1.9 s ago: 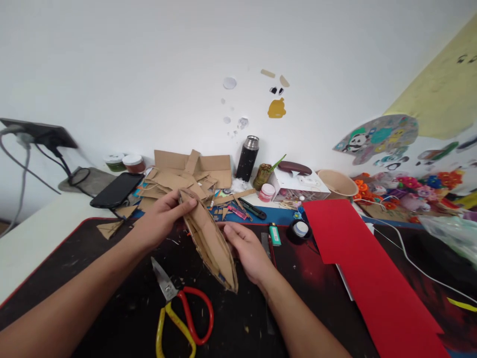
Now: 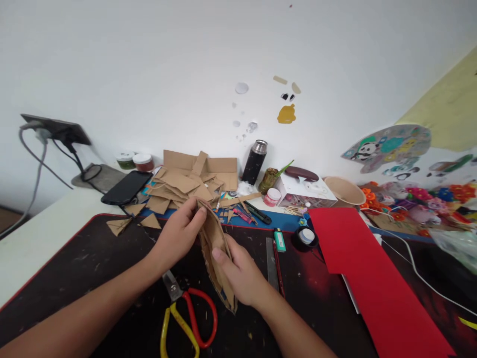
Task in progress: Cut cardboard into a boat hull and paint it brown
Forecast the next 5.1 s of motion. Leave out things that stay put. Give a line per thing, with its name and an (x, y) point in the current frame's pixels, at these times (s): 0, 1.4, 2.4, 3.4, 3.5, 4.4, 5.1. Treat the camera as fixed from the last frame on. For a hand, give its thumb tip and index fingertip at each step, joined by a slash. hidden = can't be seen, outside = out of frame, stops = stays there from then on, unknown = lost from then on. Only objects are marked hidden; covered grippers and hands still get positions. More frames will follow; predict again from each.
cardboard boat hull: (216, 253) (214, 256) (206, 243) (209, 226) (212, 222) (218, 216) (226, 222)
left hand: (208, 206)/(210, 211) (212, 226)/(209, 218) (208, 214)/(204, 203) (219, 220)/(211, 206) (220, 224)/(213, 209) (228, 235)/(220, 221) (236, 233)/(226, 214)
right hand: (212, 248)/(206, 240) (208, 256)/(204, 246) (201, 257)/(203, 260) (208, 250)/(210, 255) (209, 249)/(212, 254) (213, 240)/(215, 247) (235, 226)/(229, 222)

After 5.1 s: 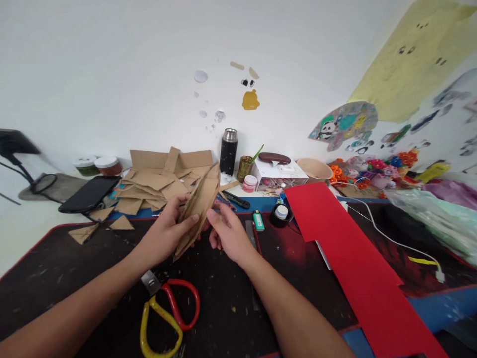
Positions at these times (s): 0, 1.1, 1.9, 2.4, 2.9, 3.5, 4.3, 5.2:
cardboard boat hull: (198, 209) (205, 208) (200, 243) (202, 241) (199, 241) (200, 244) (199, 240) (197, 245)
left hand: (207, 216)/(199, 202) (192, 199)/(188, 194) (200, 208)/(195, 206) (190, 217)/(197, 211) (188, 220)/(195, 213) (189, 215)/(193, 211) (185, 205)/(186, 209) (185, 197)/(192, 206)
right hand: (205, 210)/(204, 210) (209, 208)/(213, 229) (188, 229)/(187, 216) (193, 233)/(188, 214) (194, 235)/(188, 214) (194, 235)/(188, 219) (193, 236)/(187, 221) (188, 238)/(185, 228)

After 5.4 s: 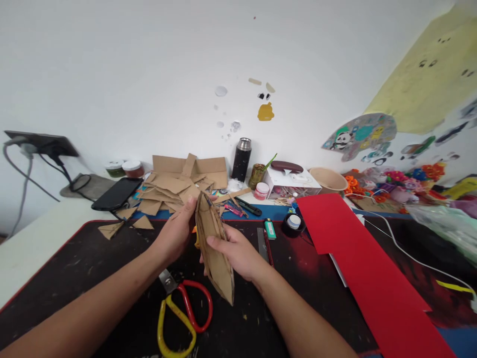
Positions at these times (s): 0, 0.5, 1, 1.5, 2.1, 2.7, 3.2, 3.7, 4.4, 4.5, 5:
cardboard boat hull: (214, 247) (207, 258) (205, 260) (199, 248) (207, 238) (191, 222) (200, 209) (199, 207) (201, 214) stops
left hand: (197, 193)/(214, 202) (194, 195)/(206, 213) (197, 197)/(205, 216) (182, 188)/(196, 207) (213, 209)/(209, 210) (196, 198)/(190, 197) (213, 217)/(209, 211) (206, 214)/(203, 205) (207, 209)/(203, 208) stops
right hand: (202, 238)/(201, 234) (192, 250)/(193, 244) (189, 251)/(190, 240) (187, 253)/(193, 250) (196, 239)/(201, 242) (193, 249)/(195, 249) (202, 235)/(205, 238) (195, 249)/(196, 245) (195, 260)/(198, 255) (195, 259)/(200, 254) (195, 259)/(200, 251)

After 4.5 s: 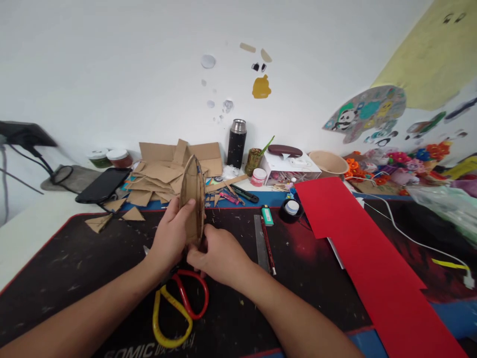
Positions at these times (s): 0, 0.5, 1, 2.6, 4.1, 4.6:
cardboard boat hull: (193, 203) (195, 202) (195, 202) (189, 188) (197, 198) (196, 197)
right hand: (189, 250)/(194, 244) (188, 249)/(195, 241) (190, 249)/(195, 242) (194, 236)/(191, 244) (193, 246)/(190, 255) (193, 247)/(189, 254)

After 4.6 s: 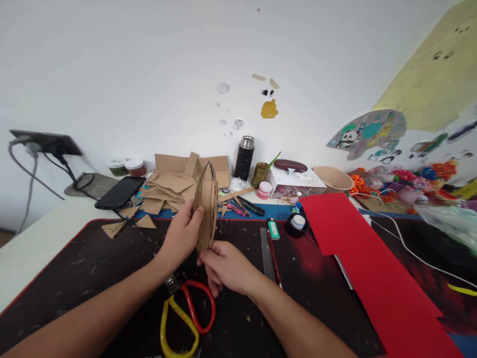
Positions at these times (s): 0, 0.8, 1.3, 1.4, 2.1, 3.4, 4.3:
cardboard boat hull: (206, 208) (204, 213) (204, 218) (205, 218) (205, 246) (199, 214) (211, 244)
left hand: (208, 206)/(207, 206) (208, 203)/(206, 204) (210, 204)/(208, 208) (213, 207)/(208, 214) (223, 235)/(225, 230) (198, 196)/(193, 195) (202, 212)/(202, 209)
right hand: (201, 257)/(198, 264) (198, 261)/(195, 272) (205, 231)/(211, 247) (216, 217)/(217, 235) (234, 209)/(236, 220) (214, 236)/(214, 235) (214, 238)/(212, 237)

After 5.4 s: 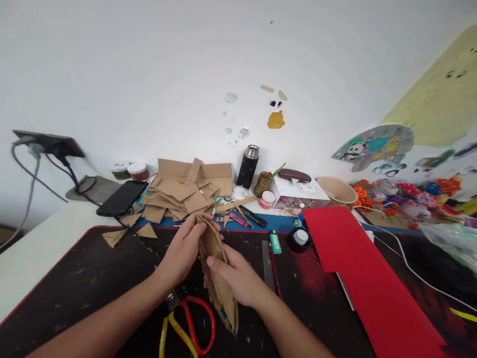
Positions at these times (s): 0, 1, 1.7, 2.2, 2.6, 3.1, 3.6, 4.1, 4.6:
cardboard boat hull: (217, 271) (219, 273) (218, 268) (198, 229) (203, 227) (206, 223) (211, 225) (205, 211) (208, 215)
left hand: (208, 223)/(210, 217) (209, 215)/(214, 215) (202, 209)/(208, 218) (169, 193)/(181, 201) (175, 194)/(189, 198) unknown
right hand: (204, 258)/(200, 255) (206, 260)/(205, 258) (213, 252)/(204, 258) (217, 241)/(213, 246) (221, 242)/(219, 244) (226, 232)/(225, 238) (229, 232)/(230, 240) (251, 216)/(242, 224) (242, 227)/(237, 210)

